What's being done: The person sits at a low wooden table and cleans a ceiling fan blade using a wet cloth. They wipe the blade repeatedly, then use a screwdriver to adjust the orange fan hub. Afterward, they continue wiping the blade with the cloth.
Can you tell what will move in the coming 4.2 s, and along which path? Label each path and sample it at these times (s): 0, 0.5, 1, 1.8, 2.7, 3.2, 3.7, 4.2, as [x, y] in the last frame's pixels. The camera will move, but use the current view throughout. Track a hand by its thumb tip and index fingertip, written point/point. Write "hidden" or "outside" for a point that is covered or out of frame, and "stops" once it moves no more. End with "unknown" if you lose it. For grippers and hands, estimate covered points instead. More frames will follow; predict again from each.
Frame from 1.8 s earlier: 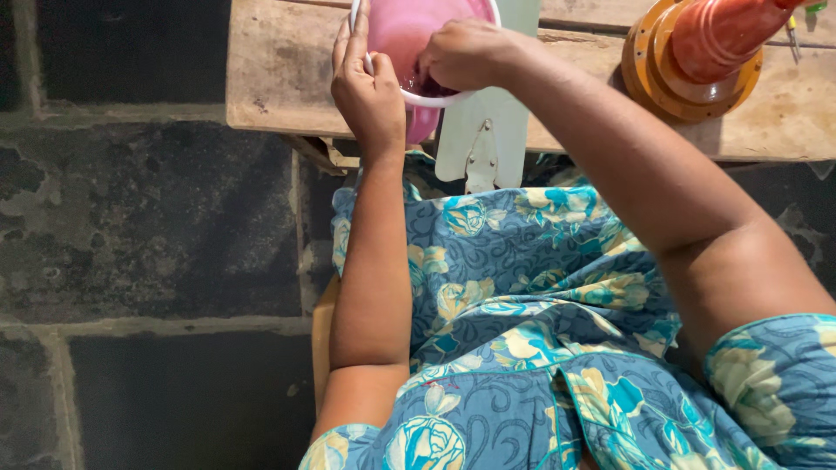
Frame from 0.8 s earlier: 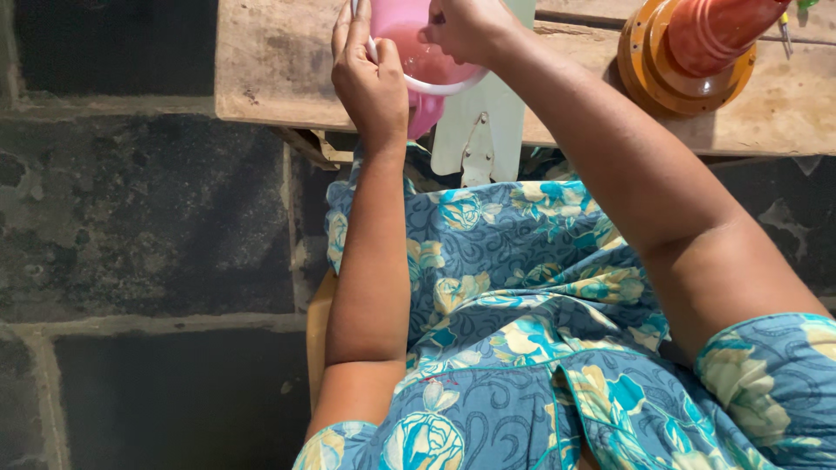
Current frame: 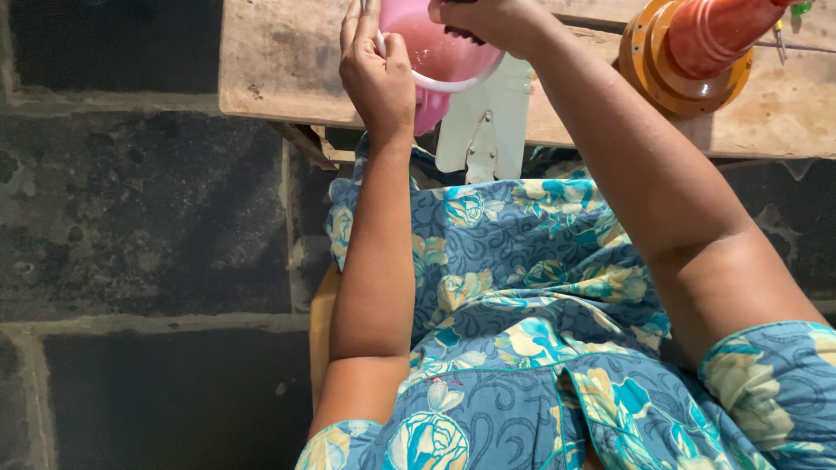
pink plastic jug with white rim: [435, 37] [429, 33] [391, 17] [325, 6] stops
dark maroon cloth: [460, 31] [497, 17] [532, 3] [544, 88] outside [482, 24] [479, 34] [531, 2]
left hand: [383, 37]/outside [383, 37]/outside [340, 42]/outside [445, 72]/[455, 16] [475, 132]/[451, 57] [471, 121]/[441, 76] [465, 96]/[442, 63] [448, 103]/[441, 57]
right hand: [438, 13]/[440, 16] outside/[440, 1] outside [548, 88]/[536, 61] outside [479, 31]/[471, 12] [477, 48]/[474, 24] outside

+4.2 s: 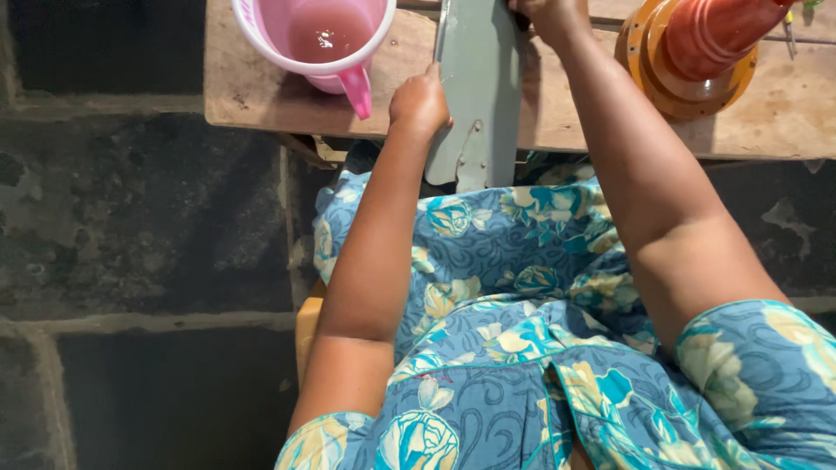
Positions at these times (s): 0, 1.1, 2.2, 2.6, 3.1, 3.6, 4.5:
pink plastic jug with white rim: [317, 26] [317, 26] [317, 26] [317, 26] [317, 26] [307, 24] [261, 55]
dark maroon cloth: [519, 16] [476, 137] [466, 148] [502, 104] [477, 130] [486, 124] [503, 121]
pale green fan blade: [479, 39] [487, 65] [483, 42] [471, 43] [479, 26] stops
left hand: [441, 116]/[433, 72] [427, 81]/[423, 61] [447, 92]/[434, 89] [439, 87]/[427, 83] [438, 75]/[419, 52] [353, 81]/[295, 55] [474, 143]/[461, 97]
right hand: outside [479, 142]/[462, 125] [476, 160]/[461, 140] [498, 127]/[501, 102] [481, 160]/[481, 141] [498, 124]/[503, 108] [504, 135]/[502, 114]

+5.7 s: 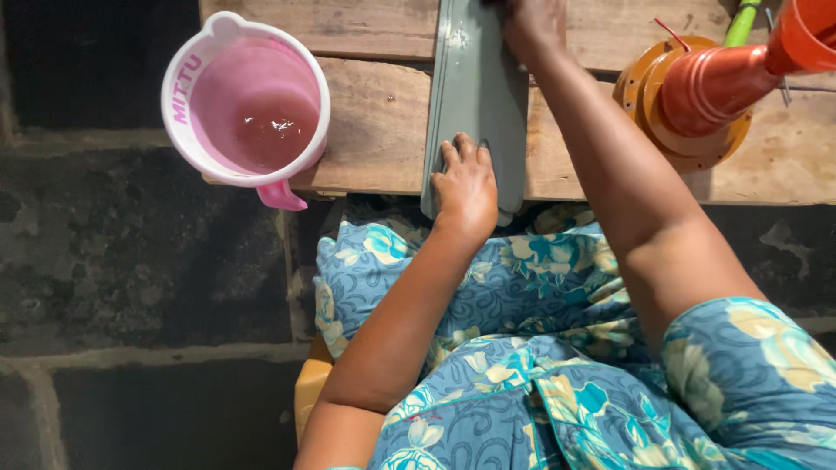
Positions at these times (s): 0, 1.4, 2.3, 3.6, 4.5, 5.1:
dark maroon cloth: hidden [536, 184] [448, 166] [559, 71] [428, 166] [541, 218]
pale green fan blade: [479, 59] [515, 94] [474, 201] [481, 193] [480, 201] [553, 212]
left hand: [479, 184]/[472, 148] [445, 134]/[444, 131] [400, 212]/[392, 192] [397, 221]/[390, 199] [392, 216]/[389, 204] [490, 282]/[502, 245]

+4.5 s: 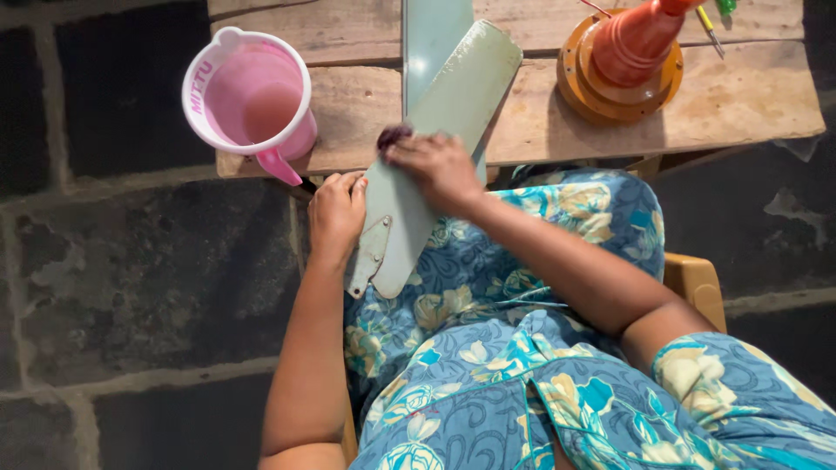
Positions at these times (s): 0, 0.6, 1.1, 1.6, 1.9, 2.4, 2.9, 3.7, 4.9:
dark maroon cloth: [395, 140] [491, 165] [500, 131] [489, 132] [505, 75] [376, 172] [378, 186] [432, 110] [441, 73]
pale green fan blade: [431, 150] [473, 126] [468, 83] [445, 91] [444, 94] [447, 94] [452, 94] [446, 94] [445, 95]
left hand: [364, 181]/[363, 173] [441, 211]/[445, 174] [377, 167]/[330, 141] [366, 162]/[373, 159] [352, 154]/[374, 157] [327, 158]/[362, 155] [334, 152]/[382, 160] [374, 160]/[380, 156] [375, 173]/[376, 148]
right hand: [423, 167]/[398, 154] [497, 120]/[475, 126] [488, 103]/[478, 94] [481, 95]/[477, 107] [501, 69]/[494, 53] [385, 205]/[364, 193] [383, 210]/[381, 201] [417, 121]/[420, 105] [444, 87]/[429, 64]

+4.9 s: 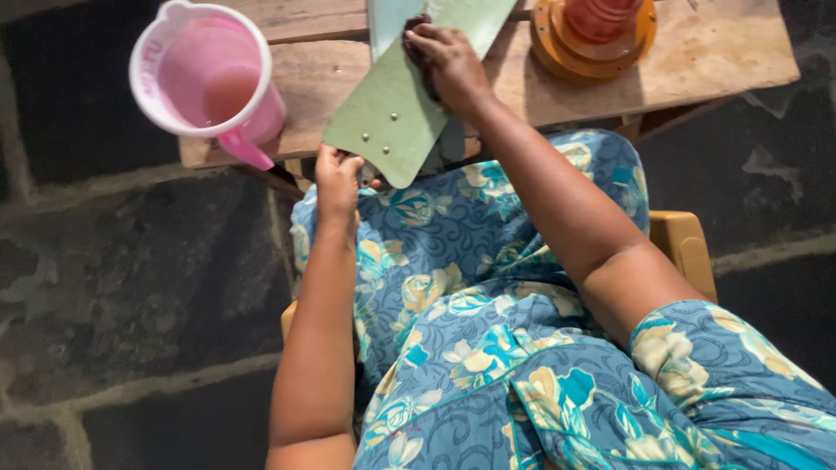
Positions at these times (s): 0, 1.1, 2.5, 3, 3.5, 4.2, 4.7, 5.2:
dark maroon cloth: [419, 42] [391, 153] outside [402, 38] [416, 21] outside outside outside
pale green fan blade: [425, 65] [419, 65] [438, 56] [433, 61] [436, 61] [437, 70] [440, 54] [433, 53]
left hand: [358, 155]/[356, 128] [325, 135]/[339, 146] [344, 121]/[350, 115] [343, 119]/[350, 114] [345, 129]/[349, 125] [346, 138]/[354, 137] [344, 132]/[349, 126] [337, 130]/[340, 123]
right hand: [423, 57]/[405, 33] [404, 168]/[397, 167] outside [436, 82]/[407, 53] outside [454, 23]/outside unknown

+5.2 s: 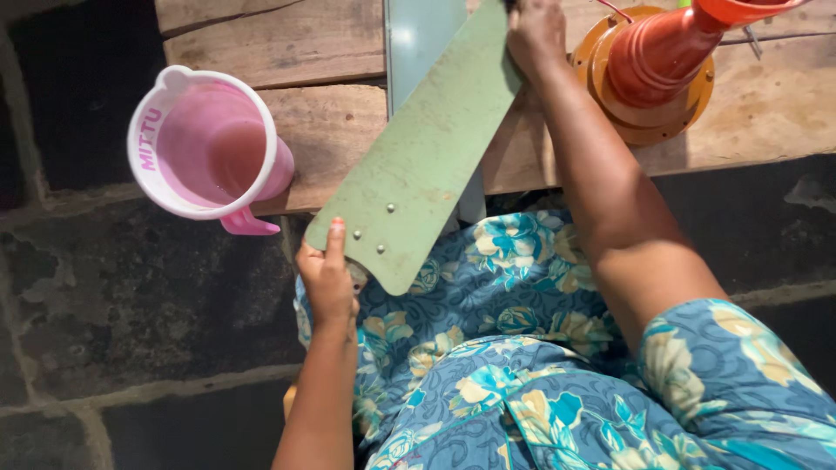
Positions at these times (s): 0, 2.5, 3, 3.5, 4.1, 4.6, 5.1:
dark maroon cloth: [511, 7] hidden [513, 13] [520, 9] [363, 198] [509, 28] [521, 32]
pale green fan blade: [434, 141] [430, 144] [434, 155] [438, 158] [437, 160] [428, 150] [422, 162]

